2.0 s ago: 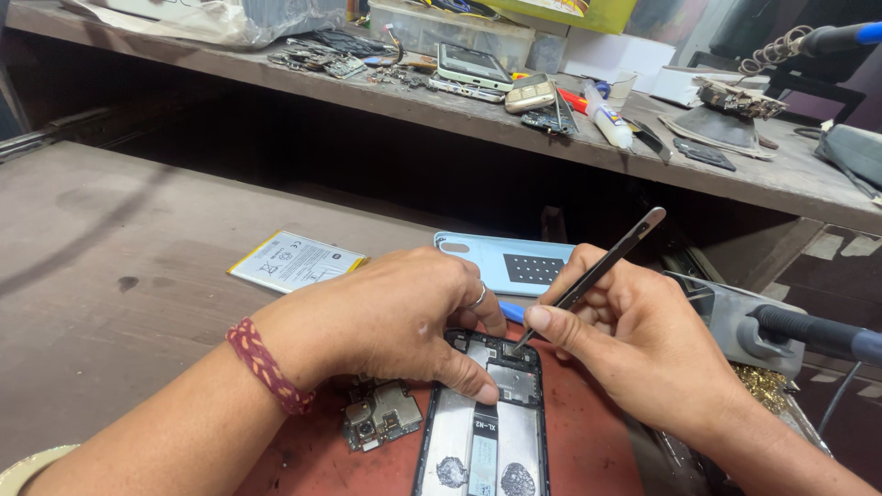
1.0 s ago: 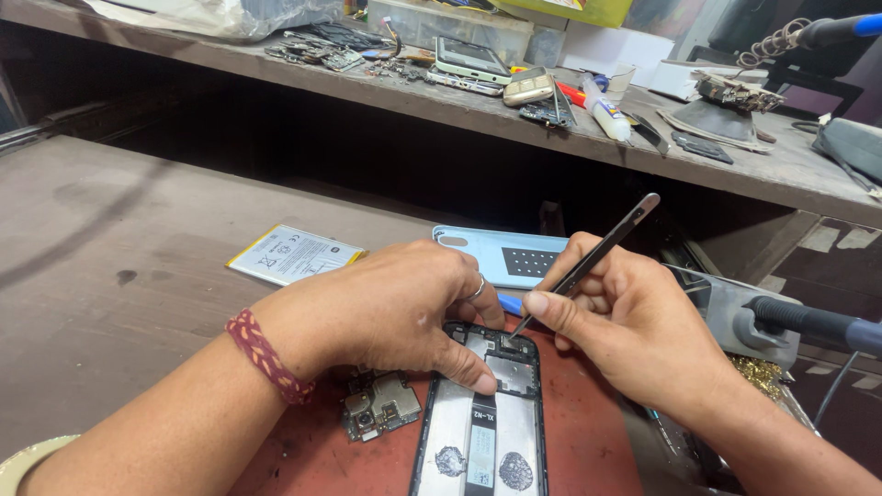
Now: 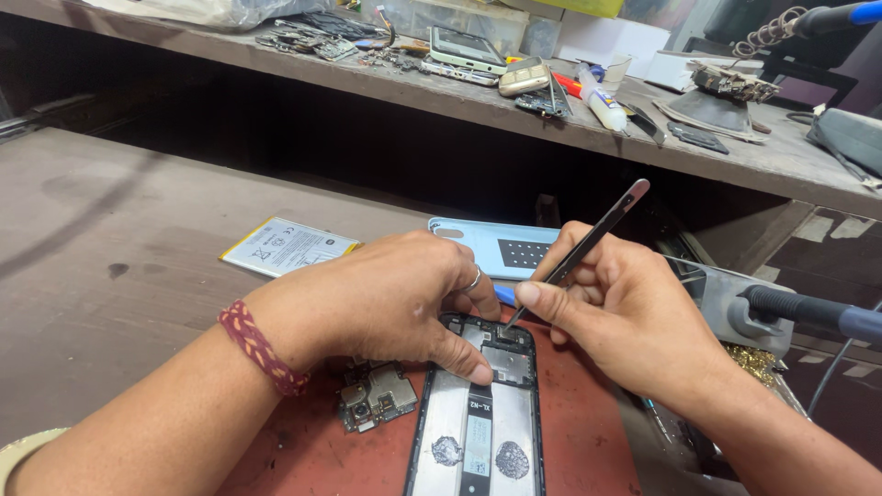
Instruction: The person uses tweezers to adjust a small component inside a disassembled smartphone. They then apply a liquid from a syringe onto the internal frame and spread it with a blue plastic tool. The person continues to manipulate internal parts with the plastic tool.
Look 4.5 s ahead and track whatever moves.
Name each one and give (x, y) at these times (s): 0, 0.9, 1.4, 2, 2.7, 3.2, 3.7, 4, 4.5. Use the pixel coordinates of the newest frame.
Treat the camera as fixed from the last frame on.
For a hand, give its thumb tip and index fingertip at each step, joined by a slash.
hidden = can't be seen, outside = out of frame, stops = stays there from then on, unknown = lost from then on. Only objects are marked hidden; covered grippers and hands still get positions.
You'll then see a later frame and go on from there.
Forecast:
black metal tweezers: (580, 252) (590, 259) (589, 254) (599, 265) (595, 262) (586, 268) stops
left hand: (485, 391)/(494, 315) (485, 390)/(491, 321) (485, 386)/(493, 315) (486, 382)/(495, 316) (473, 324)/(486, 305) (464, 320)/(480, 308) (471, 324)/(470, 308) (463, 315)/(485, 310) (468, 321)/(489, 312)
right hand: (524, 293)/(538, 295) (529, 295)/(547, 300) (527, 286)/(544, 294) (533, 293)/(561, 303) (535, 303)/(550, 294) (535, 309)/(547, 296) (526, 299)/(542, 296) (523, 302)/(536, 295) (530, 300)/(544, 294)

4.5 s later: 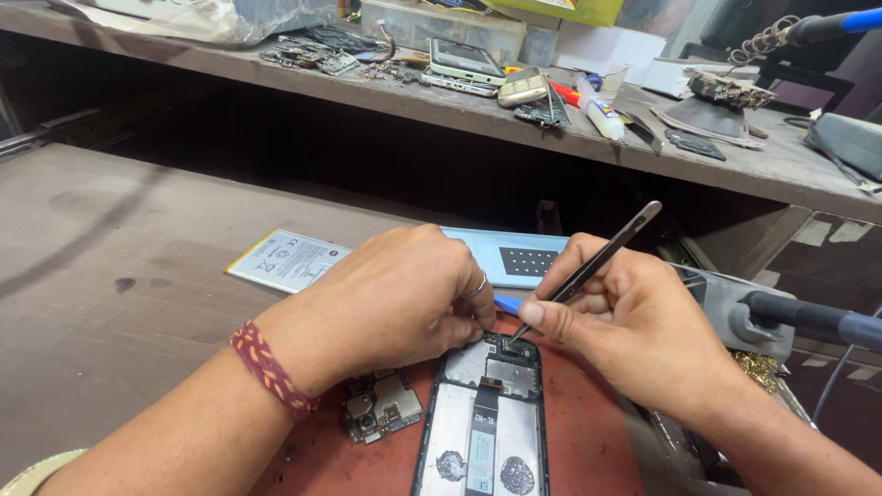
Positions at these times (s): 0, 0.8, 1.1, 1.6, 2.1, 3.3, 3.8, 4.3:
black metal tweezers: (586, 271) (588, 270) (591, 270) (590, 271) (590, 269) (594, 268) (580, 267) (538, 272)
left hand: (468, 331)/(490, 322) (464, 332)/(489, 322) (466, 330)/(487, 324) (463, 331)/(487, 325) (467, 332)/(488, 324) (455, 330)/(500, 324) (448, 318)/(466, 316) (448, 316)/(468, 315)
right hand: (531, 309)/(544, 303) (535, 312)/(554, 307) (535, 312)/(552, 309) (524, 308)/(543, 304) (536, 309)/(554, 306) (534, 306)/(554, 309) (524, 310)/(539, 310) (484, 312)/(498, 309)

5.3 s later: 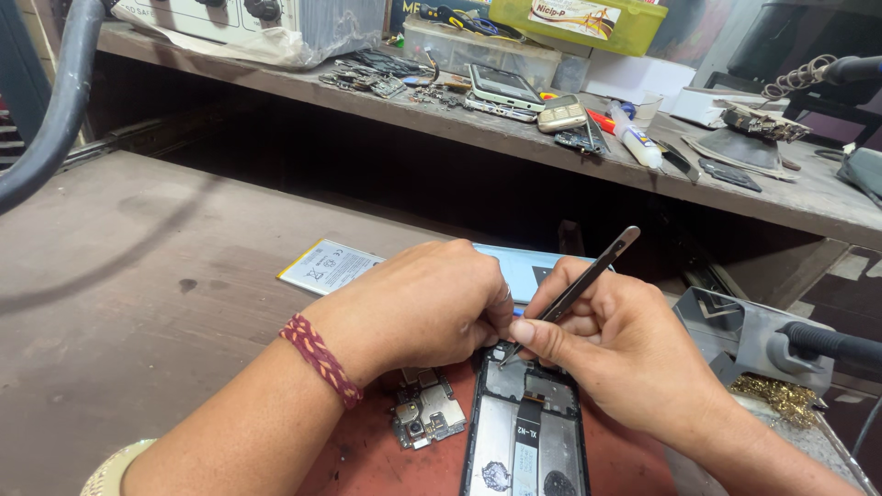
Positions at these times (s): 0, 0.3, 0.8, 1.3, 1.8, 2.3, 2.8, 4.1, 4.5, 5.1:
black metal tweezers: (573, 292) (573, 291) (608, 277) (614, 271) (586, 289) (613, 272) (606, 270) (573, 290) stops
left hand: (485, 332)/(502, 331) (481, 331)/(503, 331) (491, 362)/(515, 368) (486, 355)/(503, 365) (501, 340)/(499, 332) (490, 300)/(498, 297) (472, 300)/(495, 305) (484, 338)/(491, 327) (480, 337)/(492, 330) (479, 333)/(490, 331)
right hand: (520, 330)/(531, 326) (521, 326)/(535, 327) (556, 307)/(567, 306) (559, 299)/(569, 302) (535, 323)/(544, 318) (557, 299)/(567, 297) (548, 296)/(557, 294) (520, 327)/(528, 319) stops

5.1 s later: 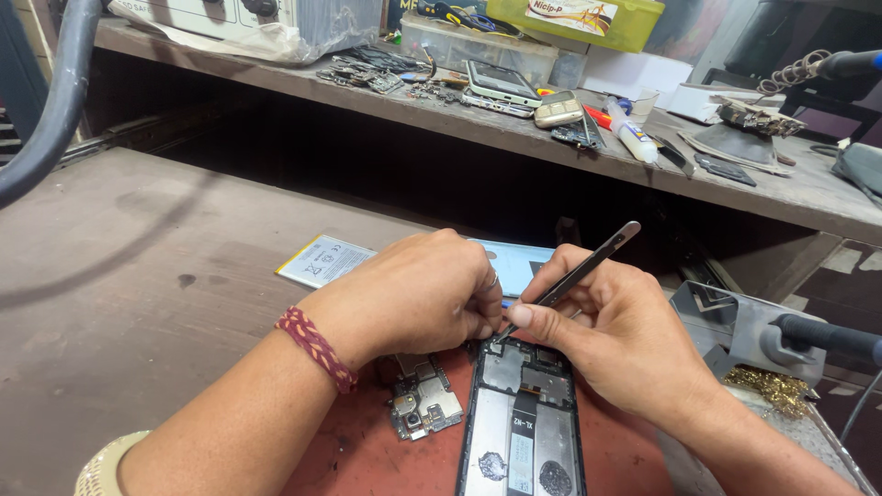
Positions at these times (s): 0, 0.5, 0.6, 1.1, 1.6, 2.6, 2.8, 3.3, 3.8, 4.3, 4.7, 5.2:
black metal tweezers: (568, 281) (568, 281) (574, 280) (570, 282) (579, 277) (573, 269) (571, 269) (549, 291) (566, 265) (558, 263) (550, 272) (564, 277)
left hand: (477, 326)/(488, 325) (479, 329)/(486, 324) (478, 329)/(488, 324) (477, 328)/(489, 324) (487, 330)/(490, 326) (488, 334)/(491, 328) (484, 318)/(487, 319) (481, 321)/(482, 317) (494, 324)/(491, 322) (516, 297)/(518, 285) (545, 279)/(535, 285) (498, 255)/(496, 250)
right hand: (515, 314)/(524, 308) (514, 314)/(524, 310) (518, 313)/(528, 309) (520, 321)/(531, 317) (526, 307)/(538, 306) (542, 312)/(550, 270) (540, 313)/(553, 286) (557, 314)/(574, 318) (570, 281)/(577, 295) (554, 283)/(565, 304) (547, 317)/(543, 309) (562, 304)/(569, 310)

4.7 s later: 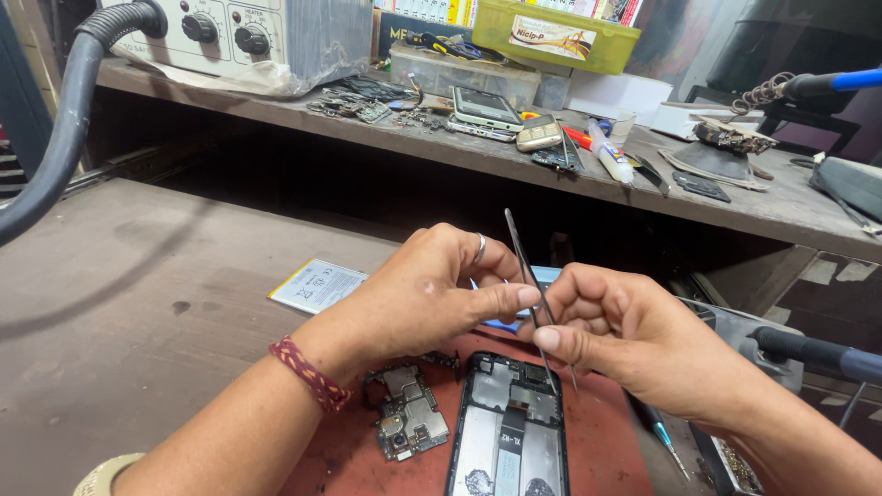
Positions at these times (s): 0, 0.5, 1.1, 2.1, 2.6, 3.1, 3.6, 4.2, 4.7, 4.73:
black metal tweezers: (535, 292) (552, 295) (568, 296) (630, 315) hidden hidden hidden (701, 344) stops
light blue phone back cover: (529, 287) (529, 287) (529, 287) (529, 287) (529, 287) (529, 287) (523, 289) (522, 273) (515, 256) (516, 265)
left hand: (531, 298)/(524, 304) (487, 276)/(486, 270) (511, 309)/(516, 288) (512, 308)/(511, 296) (508, 307)/(509, 295) (513, 303)/(510, 291) (491, 277)/(495, 267) (469, 253)/(473, 242) (462, 246)/(463, 185) (462, 246)/(463, 187)
right hand: (536, 335)/(531, 327) (551, 321)/(558, 327) (573, 321)/(577, 298) (637, 338)/(617, 307) (657, 327)/(660, 337) (634, 325)/(623, 318) (550, 325)/(538, 304) (557, 258)/(548, 246) (543, 236)/(539, 228) (541, 235)/(537, 227)

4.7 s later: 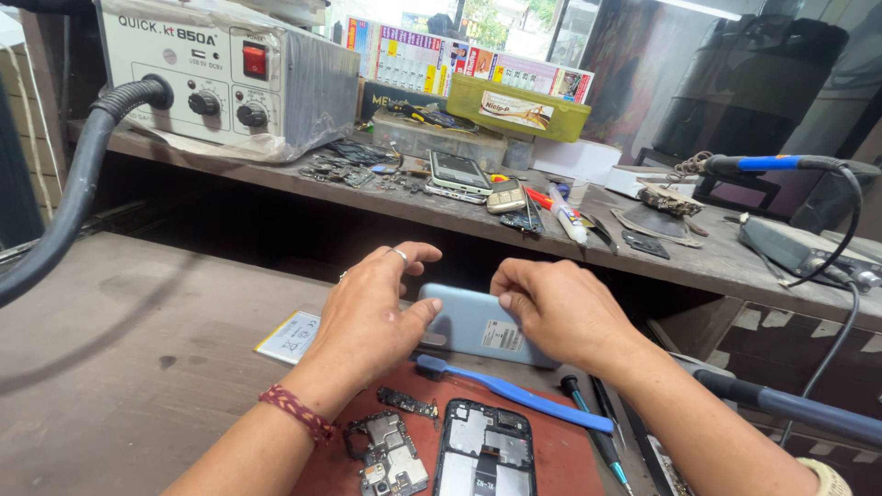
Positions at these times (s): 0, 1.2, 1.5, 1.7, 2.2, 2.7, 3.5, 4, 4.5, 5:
light blue phone back cover: (481, 325) (472, 339) (486, 343) stops
syringe with purple and yellow label: (566, 216) (566, 216) (566, 216) (566, 216) (566, 216) (566, 216) (567, 197) (491, 220) (529, 264) (536, 276)
left hand: (435, 306)/(436, 252) (433, 317)/(433, 307) (434, 313)/(431, 313) (437, 287)/(442, 276) (468, 204)/(472, 199) (471, 193)/(475, 193) (495, 201)/(499, 200) (502, 248)/(502, 246) (498, 294)/(512, 277) (490, 306)/(499, 285)
right hand: (504, 296)/(501, 288) (482, 358)/(481, 348) (466, 387)/(482, 375) (490, 318)/(490, 310) (570, 199)/(560, 198) (565, 170)/(562, 177) (583, 213)/(587, 200) (514, 273)/(516, 255) (580, 228)/(510, 274) (640, 201)/(503, 264)

